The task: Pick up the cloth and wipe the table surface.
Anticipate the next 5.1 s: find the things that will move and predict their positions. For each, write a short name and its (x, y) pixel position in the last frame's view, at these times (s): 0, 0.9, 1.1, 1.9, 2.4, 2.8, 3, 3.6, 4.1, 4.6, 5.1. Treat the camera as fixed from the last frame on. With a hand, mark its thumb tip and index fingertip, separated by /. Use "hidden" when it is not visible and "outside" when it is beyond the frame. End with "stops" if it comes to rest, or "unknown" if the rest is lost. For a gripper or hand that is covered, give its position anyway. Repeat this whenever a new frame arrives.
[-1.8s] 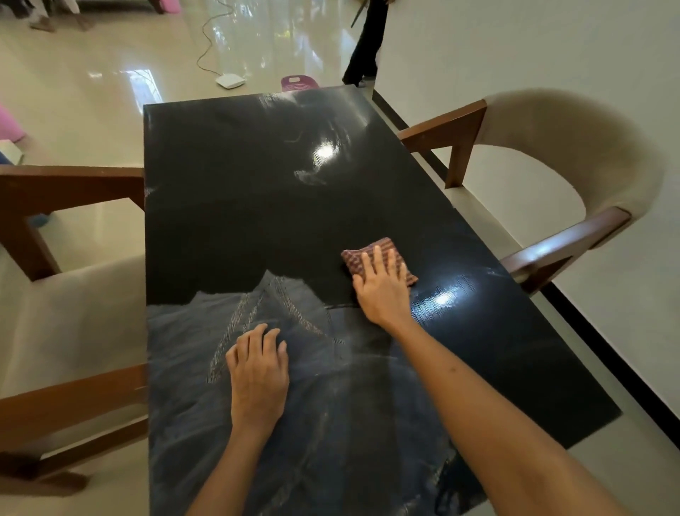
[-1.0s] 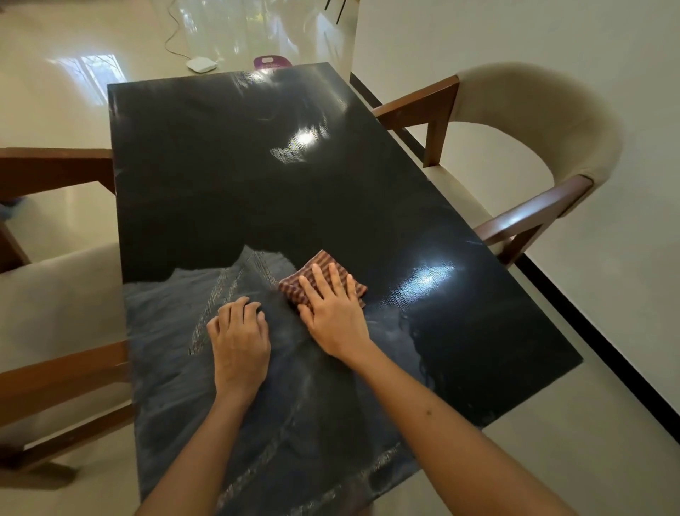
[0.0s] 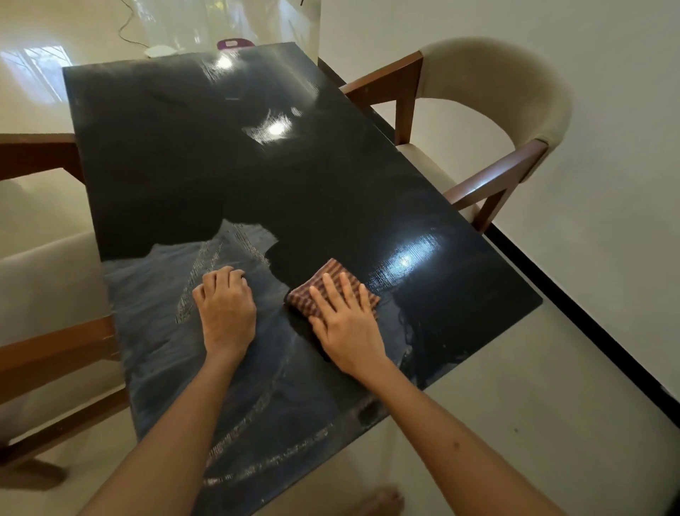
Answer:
red checkered cloth: (331, 295) (346, 360) (405, 335) (331, 386) (282, 266) (259, 230) (224, 236) (151, 252) (204, 237) (139, 289) (233, 290)
left hand: (239, 285)/(237, 280) (240, 283)/(237, 278) (240, 282)/(238, 278) (234, 293)/(235, 289) (192, 332)/(190, 320) (191, 335)/(186, 324) (171, 345)/(183, 337) (168, 353)/(182, 361) (164, 354)/(179, 361) (160, 363)/(178, 373) (159, 421)/(178, 419)
right hand: (315, 318)/(317, 292) (326, 392)/(327, 357) (385, 361)/(387, 331) (304, 413)/(311, 376) (255, 276)/(266, 250) (233, 237)/(243, 216) (196, 245)/(206, 223) (135, 270)/(131, 248) (177, 247)/(184, 224) (124, 316)/(111, 292) (200, 300)/(213, 271)

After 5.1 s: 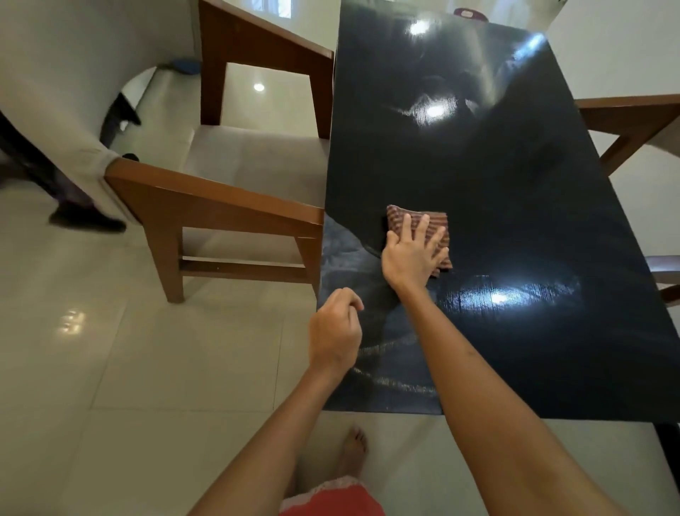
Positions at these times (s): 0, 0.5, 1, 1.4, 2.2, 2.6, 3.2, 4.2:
red checkered cloth: (419, 238) (357, 242) (425, 289) (336, 292) (358, 347) (345, 379) (476, 398) (550, 415)
left hand: (345, 304)/(359, 311) (343, 311)/(356, 324) (330, 306)/(347, 314) (313, 295)/(325, 300) (300, 321)/(305, 313) (311, 325)/(317, 317) (371, 336)/(377, 324) (548, 308)/(562, 301)
right hand: (392, 233)/(408, 215) (337, 254)/(340, 230) (396, 284)/(415, 264) (303, 324)/(311, 283) (324, 359)/(332, 325) (307, 415)/(309, 376) (455, 424)/(456, 386) (530, 415)/(533, 390)

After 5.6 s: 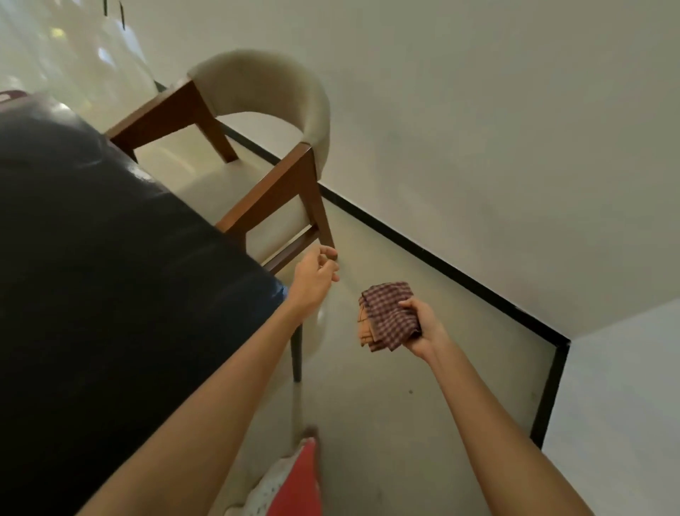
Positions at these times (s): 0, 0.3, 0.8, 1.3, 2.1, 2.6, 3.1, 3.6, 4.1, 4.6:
red checkered cloth: (387, 315) (406, 256) (406, 162) (376, 88) (305, 50) (261, 54) (238, 55) (207, 70) (184, 68) (156, 60)
left hand: (333, 258)/(337, 253) (351, 211)/(354, 209) (363, 114)/(368, 116) (330, 52)/(333, 54) (271, 28)/(271, 30) (233, 53)/(232, 56) (205, 54)/(204, 57) (186, 76)/(184, 80) (160, 77)/(158, 79) (138, 74)/(136, 77)
right hand: (397, 307)/(389, 305) (405, 252)/(405, 260) (412, 161)/(407, 161) (382, 85)/(375, 86) (308, 45)/(304, 48) (263, 49)/(259, 52) (239, 51)/(235, 52) (207, 64)/(203, 69) (184, 63)/(180, 68) (157, 57)/(152, 59)

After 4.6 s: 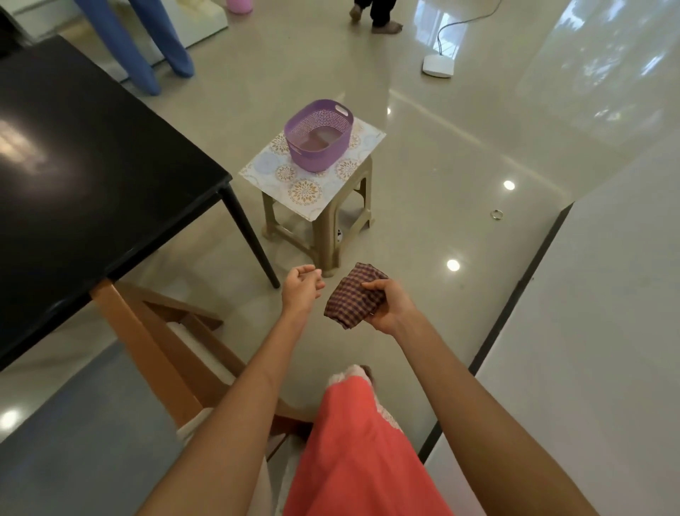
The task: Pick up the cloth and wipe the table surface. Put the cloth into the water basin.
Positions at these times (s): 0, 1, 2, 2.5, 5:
red checkered cloth: (355, 295) (405, 92) (322, 94) (323, 88) (310, 86)
purple plastic basket: (319, 135) (319, 135) (319, 135) (319, 135) (324, 149)
left hand: (316, 271)/(314, 268) (364, 116)/(361, 117) (310, 136)/(299, 129) (306, 123)/(300, 126) (344, 137)/(340, 148)
right hand: (361, 294)/(358, 285) (400, 111)/(392, 110) (323, 103)/(318, 106) (317, 86)/(316, 86) (296, 126)/(296, 132)

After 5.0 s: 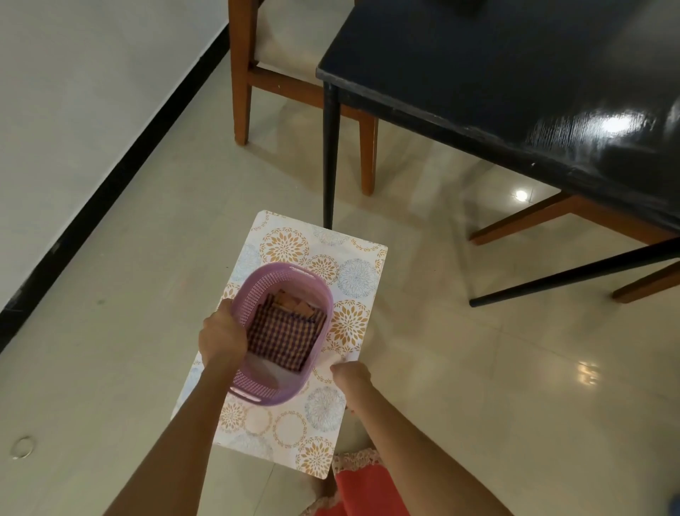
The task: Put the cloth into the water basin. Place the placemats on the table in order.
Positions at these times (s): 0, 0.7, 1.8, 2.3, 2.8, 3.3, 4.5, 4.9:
purple plastic basket: (276, 334) (274, 335) (265, 323) (284, 320) hidden hidden hidden hidden
white floral placemat: (289, 338) (295, 340) (387, 298) (431, 268) (300, 309) (293, 332) (300, 329) (310, 304)
left hand: (224, 318)/(232, 308) (230, 312)/(237, 301) (216, 308)/(226, 300) (246, 299)/(250, 295) (218, 301)/(217, 296) (217, 324)/(196, 312) (225, 317)/(190, 302) (214, 303)/(182, 281)
right hand: (339, 367)/(342, 372) (350, 268)/(366, 264) (435, 250)/(428, 260) (500, 223)/(492, 210) (366, 307)/(368, 286) (353, 316)/(360, 300) (378, 331)/(383, 333) (404, 307)/(406, 314)

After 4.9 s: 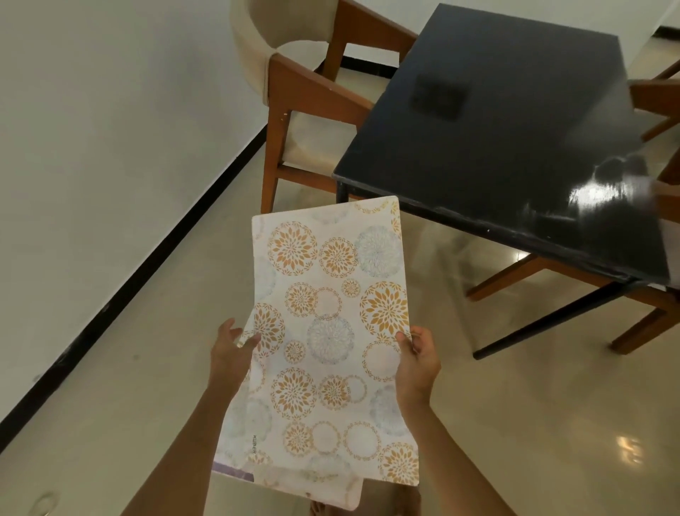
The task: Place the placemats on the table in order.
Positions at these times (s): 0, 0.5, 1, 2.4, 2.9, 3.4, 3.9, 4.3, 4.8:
white floral placemat: (328, 338) (387, 283) (482, 205) (523, 18) (493, 25) (479, 28) stops
left hand: (258, 334)/(235, 320) (297, 303)/(288, 287) (388, 230)/(380, 207) (454, 51)/(451, 45) (432, 57)/(426, 60) (423, 52)/(418, 58) (425, 55)/(421, 59) stops
right hand: (399, 333)/(400, 337) (475, 275)/(478, 274) (566, 197)/(575, 181) (567, 78)/(568, 68) (524, 71)/(528, 68) (506, 69)/(511, 72) (515, 81)/(514, 82) stops

